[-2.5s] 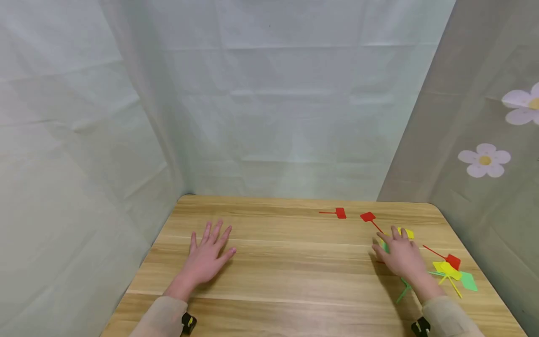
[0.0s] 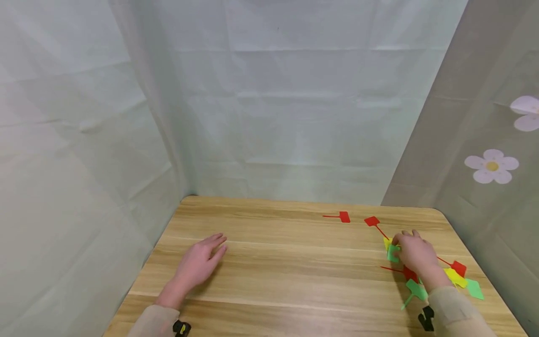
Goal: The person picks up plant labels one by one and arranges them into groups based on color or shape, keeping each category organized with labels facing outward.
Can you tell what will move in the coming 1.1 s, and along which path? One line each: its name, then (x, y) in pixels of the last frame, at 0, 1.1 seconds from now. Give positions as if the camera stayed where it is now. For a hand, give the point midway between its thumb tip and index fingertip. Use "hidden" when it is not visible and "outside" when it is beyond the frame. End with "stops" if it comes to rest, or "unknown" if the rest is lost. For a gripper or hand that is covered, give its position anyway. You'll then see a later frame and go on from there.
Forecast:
green plant label: (393, 254) (301, 232)
right hand: (387, 251) (296, 225)

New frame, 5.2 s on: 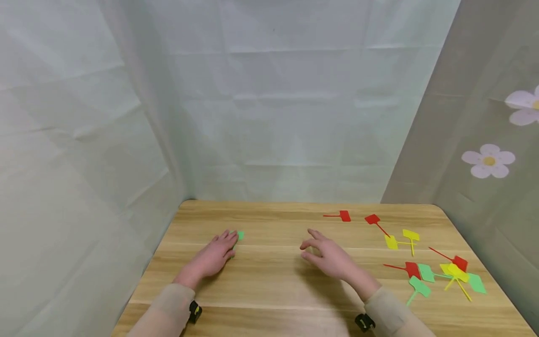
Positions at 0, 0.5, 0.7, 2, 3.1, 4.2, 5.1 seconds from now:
green plant label: (419, 287) (419, 287) (419, 287) (419, 287) (418, 289) (418, 287) (390, 279)

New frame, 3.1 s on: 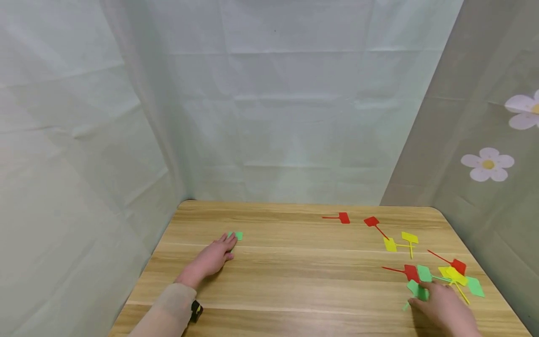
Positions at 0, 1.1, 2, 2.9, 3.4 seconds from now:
green plant label: (417, 292) (416, 290) (389, 282) (308, 251) (271, 240)
right hand: (406, 297) (408, 298) (387, 285) (307, 249) (272, 237)

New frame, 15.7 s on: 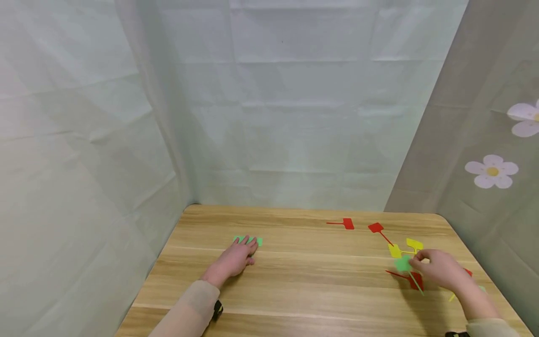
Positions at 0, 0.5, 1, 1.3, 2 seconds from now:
green plant label: (389, 263) (355, 250) (314, 241) (301, 240) (279, 241)

